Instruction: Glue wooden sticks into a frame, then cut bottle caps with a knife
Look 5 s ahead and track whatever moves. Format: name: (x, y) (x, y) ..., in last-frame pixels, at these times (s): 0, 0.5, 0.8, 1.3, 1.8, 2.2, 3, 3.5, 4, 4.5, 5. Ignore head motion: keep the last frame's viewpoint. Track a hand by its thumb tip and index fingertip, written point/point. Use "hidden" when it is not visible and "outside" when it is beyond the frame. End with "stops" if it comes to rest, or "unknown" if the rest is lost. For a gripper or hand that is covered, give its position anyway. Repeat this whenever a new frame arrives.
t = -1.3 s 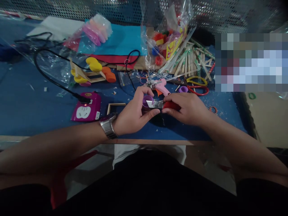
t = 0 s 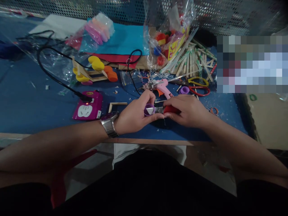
red utility knife: (165, 110) (168, 106) (168, 106) (166, 108) (166, 108) (167, 108) (165, 107) (167, 107) (169, 105) (172, 102) (172, 101)
purple bottle cap: (149, 109) (152, 105) (151, 103) (150, 105) (150, 107) (150, 107) (149, 103) (149, 105) (149, 104) (148, 97) (148, 93)
left hand: (167, 119)/(151, 106) (165, 116)/(154, 98) (163, 114)/(156, 96) (164, 114)/(154, 102) (164, 113)/(154, 105) (163, 113)/(155, 104) (165, 113)/(154, 100) (164, 112)/(153, 101) (164, 111)/(154, 100) (159, 104)/(151, 92) (150, 91)/(156, 92)
right hand: (162, 115)/(162, 108) (164, 114)/(164, 103) (163, 114)/(163, 103) (162, 116)/(162, 105) (162, 117)/(163, 106) (162, 116)/(163, 106) (162, 115)/(161, 104) (164, 115)/(162, 105) (166, 112)/(164, 102) (168, 108)/(165, 99) (169, 106)/(167, 99)

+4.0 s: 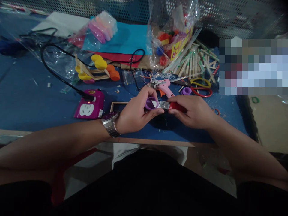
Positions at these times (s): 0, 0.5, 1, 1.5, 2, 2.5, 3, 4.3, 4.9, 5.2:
purple bottle cap: (151, 104) (151, 97) (151, 93) (151, 93) (151, 95) (150, 98) (151, 101) (152, 100) (154, 97) (153, 99)
left hand: (166, 111)/(156, 100) (161, 105)/(154, 91) (153, 91)/(158, 92) (153, 92)/(160, 93) (158, 100)/(160, 91) (164, 109)/(156, 95) (161, 106)/(156, 98) (165, 111)/(155, 91) (162, 106)/(165, 91) (167, 113)/(159, 95)
right hand: (168, 112)/(166, 103) (170, 108)/(167, 100) (171, 106)/(169, 99) (171, 108)/(167, 99) (169, 109)/(166, 100) (167, 112)/(165, 102) (166, 112)/(164, 101) (166, 111)/(164, 100) (166, 109)/(164, 99) (164, 112)/(162, 101)

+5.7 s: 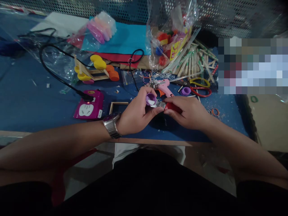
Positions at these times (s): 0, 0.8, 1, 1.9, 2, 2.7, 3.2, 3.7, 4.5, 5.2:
left hand: (165, 109)/(157, 97) (164, 106)/(161, 93) (165, 113)/(157, 95) (166, 112)/(154, 102) (166, 111)/(155, 102) (162, 105)/(156, 91) (165, 112)/(158, 95) (165, 108)/(158, 99) (168, 114)/(156, 95) (164, 107)/(154, 103)

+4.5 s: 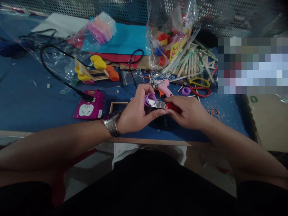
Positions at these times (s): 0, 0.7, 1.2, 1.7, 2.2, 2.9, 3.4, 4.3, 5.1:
left hand: (167, 114)/(155, 95) (164, 107)/(154, 103) (164, 109)/(155, 98) (158, 103)/(158, 97) (165, 109)/(155, 100) (161, 105)/(153, 93) (165, 111)/(158, 97) (160, 104)/(156, 95) (164, 109)/(158, 101)

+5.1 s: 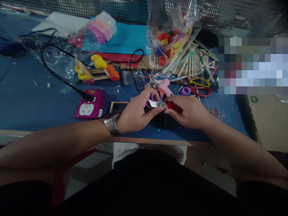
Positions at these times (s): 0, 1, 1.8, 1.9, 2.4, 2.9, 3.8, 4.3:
red utility knife: (167, 106) (169, 105) (173, 110) (174, 110) (176, 112) (176, 124) (179, 122) (178, 124)
purple bottle cap: (153, 101) (154, 96) (154, 112) (154, 112) (155, 114) (154, 113) (150, 106) (148, 106)
left hand: (164, 108)/(159, 101) (155, 96)/(159, 97) (163, 115)/(162, 115) (161, 115)/(161, 115) (163, 118)/(159, 118) (160, 118)/(160, 115) (157, 110)/(157, 108) (155, 112)/(155, 108)
right hand: (163, 112)/(163, 103) (164, 111)/(162, 102) (166, 115)/(163, 108) (166, 114)/(164, 108) (170, 115)/(165, 112) (174, 125)/(169, 125) (173, 122)/(177, 125) (172, 123)/(176, 127)

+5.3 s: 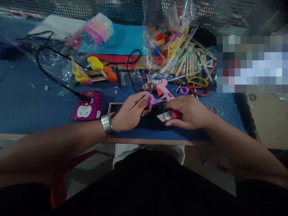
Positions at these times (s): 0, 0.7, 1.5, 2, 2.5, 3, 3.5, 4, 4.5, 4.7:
red utility knife: (174, 114) (173, 109) (172, 108) (172, 109) (172, 108) (172, 108) (173, 107) (173, 102) (181, 106) (181, 113)
purple bottle cap: (151, 100) (155, 105) (154, 106) (154, 106) (154, 106) (153, 106) (153, 105) (150, 100) (153, 106) (154, 107)
left hand: (157, 94)/(148, 108) (155, 101)/(148, 114) (153, 102)/(149, 113) (154, 103)/(149, 114) (154, 103)/(148, 114) (154, 103)/(149, 114) (155, 102)/(148, 114) (154, 98)/(146, 111) (156, 103)/(146, 113) (156, 103)/(146, 114)
right hand: (165, 126)/(165, 113) (164, 120)/(161, 105) (162, 118)/(161, 106) (162, 119)/(163, 108) (163, 118)/(163, 107) (163, 117)/(163, 106) (163, 115)/(165, 107) (166, 107)/(167, 102) (166, 117)/(162, 100) (168, 117)/(158, 109)

